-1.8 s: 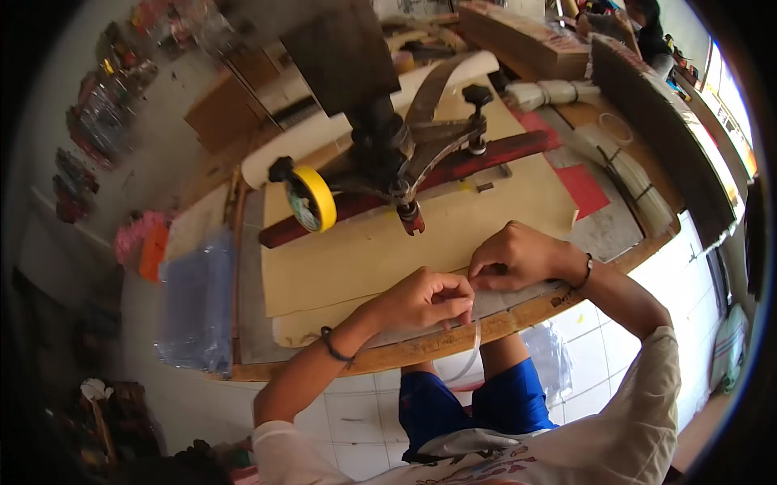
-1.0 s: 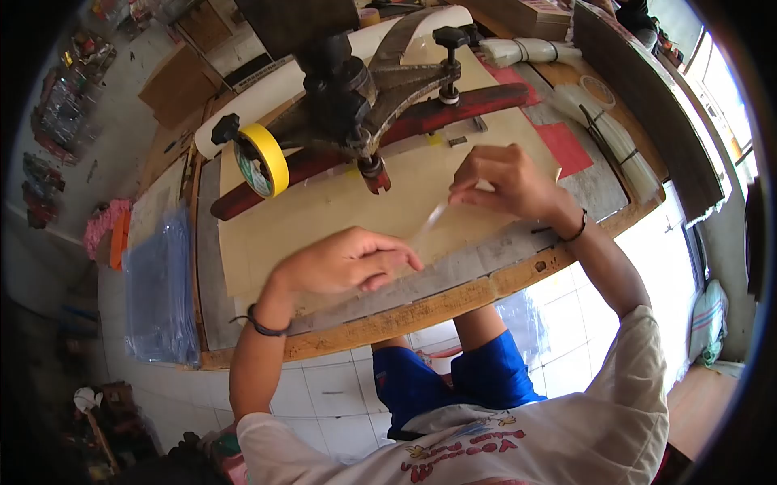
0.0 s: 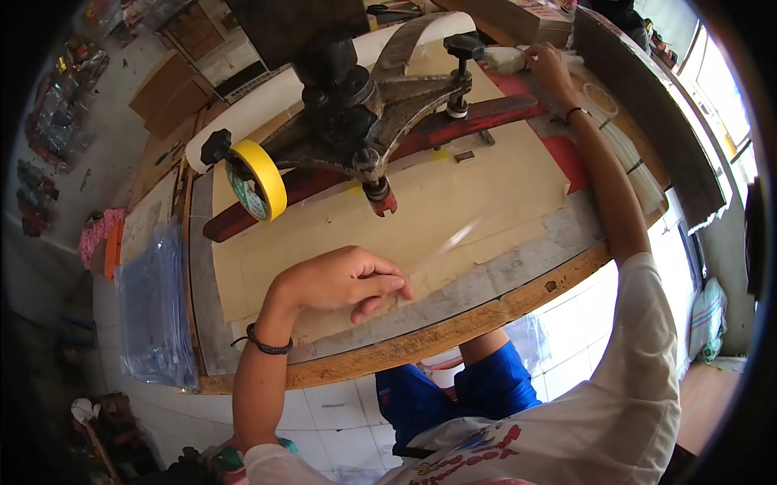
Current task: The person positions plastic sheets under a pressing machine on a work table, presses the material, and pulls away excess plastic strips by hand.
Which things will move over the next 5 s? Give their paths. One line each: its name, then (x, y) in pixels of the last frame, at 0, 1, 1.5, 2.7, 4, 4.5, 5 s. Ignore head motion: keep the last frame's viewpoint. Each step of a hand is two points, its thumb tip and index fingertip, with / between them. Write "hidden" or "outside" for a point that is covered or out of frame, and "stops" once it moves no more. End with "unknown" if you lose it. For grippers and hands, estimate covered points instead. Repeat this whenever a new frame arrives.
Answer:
clear plastic strip: (442, 250) (438, 250) (435, 253) (405, 265) (410, 204) (413, 205) (414, 213)
left hand: (402, 284)/(406, 301) (399, 293)/(407, 301) (399, 305)/(403, 302) (362, 270)/(365, 288) (346, 227)/(363, 209) (347, 228)/(355, 219) (363, 228)/(364, 224)
right hand: (523, 54)/(528, 54) (603, 121)/(605, 121) (620, 105)/(615, 123) (462, 269)/(458, 257) (468, 179)/(467, 178) stops

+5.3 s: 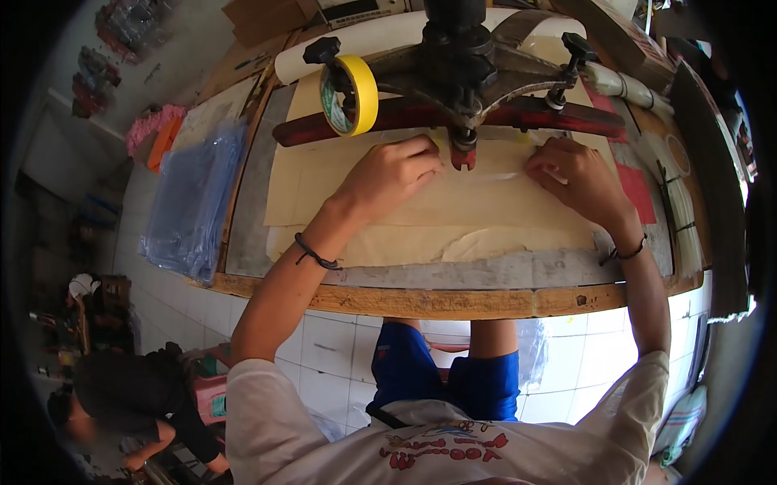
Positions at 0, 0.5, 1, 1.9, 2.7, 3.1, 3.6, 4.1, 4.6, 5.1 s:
right hand: (539, 172)/(539, 170) (541, 170)/(541, 168) (539, 174)/(539, 167) (530, 175)/(528, 169) (540, 165)/(535, 155) (541, 161)/(538, 154) (544, 162)/(538, 154) (539, 165)/(538, 158) stops

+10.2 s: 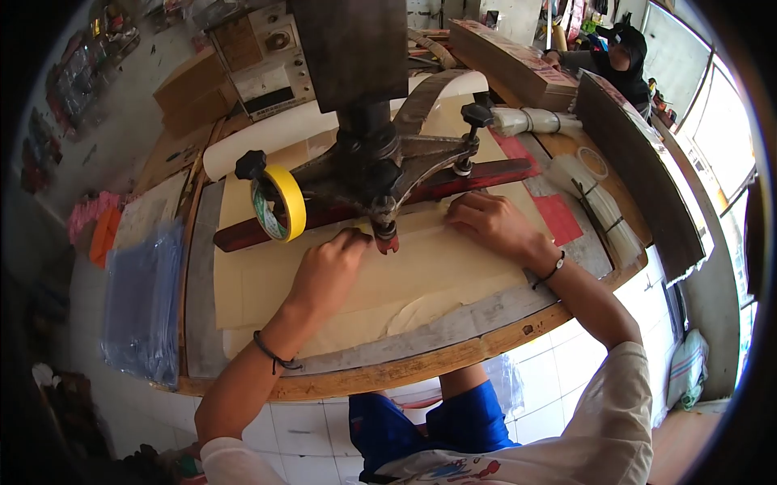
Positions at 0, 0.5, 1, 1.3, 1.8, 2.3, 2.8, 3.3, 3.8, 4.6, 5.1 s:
left hand: (355, 253)/(364, 242) (354, 255)/(362, 244) (355, 252)/(363, 243) (355, 253)/(364, 243) (361, 251)/(364, 243) (357, 252)/(365, 242) (357, 253)/(365, 242) (357, 252)/(365, 242) (354, 252)/(364, 242) (363, 254)/(364, 250) (373, 260)/(369, 257)

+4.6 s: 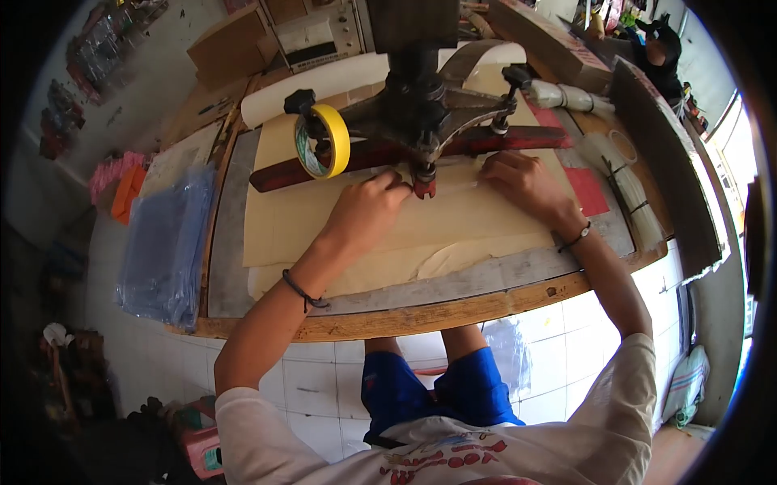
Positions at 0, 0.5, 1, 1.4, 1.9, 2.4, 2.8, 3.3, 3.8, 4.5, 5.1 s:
left hand: (399, 199)/(401, 196) (410, 203)/(406, 200) (437, 265)/(419, 264) (536, 341)/(528, 334) (527, 335)/(525, 330) (528, 333)/(526, 328) (529, 332)/(526, 327) (528, 333)/(527, 324) (525, 334)/(527, 326) (529, 333)/(529, 326) (523, 332)/(518, 329)
right hand: (493, 182)/(489, 177) (492, 189)/(487, 178) (507, 197)/(500, 189) (504, 203)/(497, 197) (498, 203)/(491, 200) (494, 203)/(486, 196) (496, 199)/(490, 192) unknown

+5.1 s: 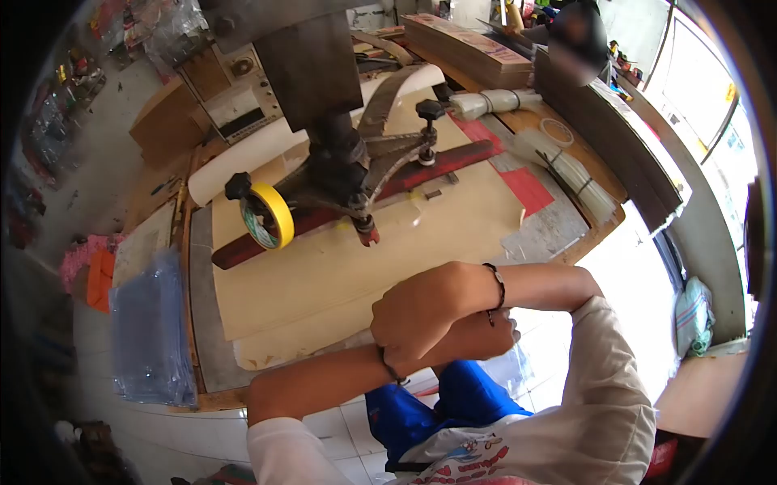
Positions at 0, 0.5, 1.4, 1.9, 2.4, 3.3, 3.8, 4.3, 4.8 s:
left hand: (498, 337)/(493, 335) (484, 337)/(483, 333) (479, 332)/(479, 331) (482, 327)/(477, 332) (484, 323)/(478, 329) (484, 336)/(483, 331) (485, 338)/(485, 331) (496, 335)/(496, 331) (496, 336)/(496, 335)
right hand: (394, 354)/(413, 336) (404, 371)/(431, 348) (398, 369)/(432, 340) (392, 370)/(429, 341) (389, 370)/(425, 340) (389, 367)/(426, 332) (389, 367)/(423, 336) (461, 218)/(462, 190) (444, 213)/(452, 182)

